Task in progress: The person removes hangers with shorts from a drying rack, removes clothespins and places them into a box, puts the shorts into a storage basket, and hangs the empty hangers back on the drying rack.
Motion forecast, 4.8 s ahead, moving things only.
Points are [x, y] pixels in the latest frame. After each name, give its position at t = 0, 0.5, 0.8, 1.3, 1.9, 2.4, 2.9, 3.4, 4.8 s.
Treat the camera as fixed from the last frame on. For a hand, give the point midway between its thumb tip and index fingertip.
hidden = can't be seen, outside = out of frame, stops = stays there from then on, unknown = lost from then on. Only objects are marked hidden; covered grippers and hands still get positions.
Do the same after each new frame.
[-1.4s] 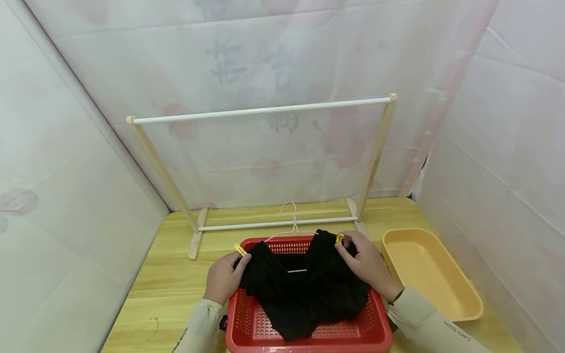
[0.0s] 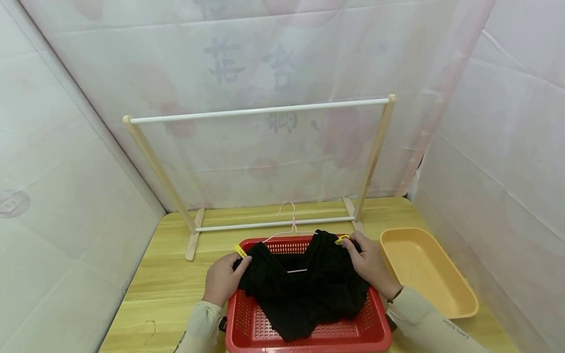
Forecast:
yellow clothespin: [342, 238] [344, 239] [347, 237] [348, 240] [342, 247] [342, 245] [348, 240] [408, 238] hidden
right hand: [354, 245] [361, 242] [368, 240] [365, 242] [351, 241] [355, 239] [365, 236] [421, 235] [427, 250]

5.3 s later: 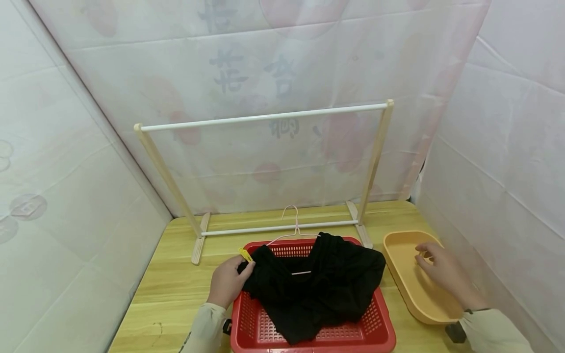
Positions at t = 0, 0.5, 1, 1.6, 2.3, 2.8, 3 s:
right hand: [427, 255] [429, 252] [388, 251] [366, 255] [366, 254] [366, 240] [346, 230]

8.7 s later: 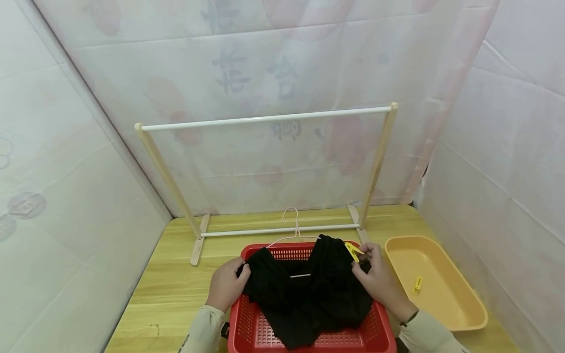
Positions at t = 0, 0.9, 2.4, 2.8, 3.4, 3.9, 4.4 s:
yellow clothespin: [353, 252] [353, 252] [402, 244] [416, 270] [410, 279] stops
left hand: [252, 273] [252, 274] [253, 272] [253, 272] [253, 272] [253, 271] [257, 262]
right hand: [366, 258] [367, 259] [416, 247] [425, 271] [420, 261] [356, 258] [352, 259]

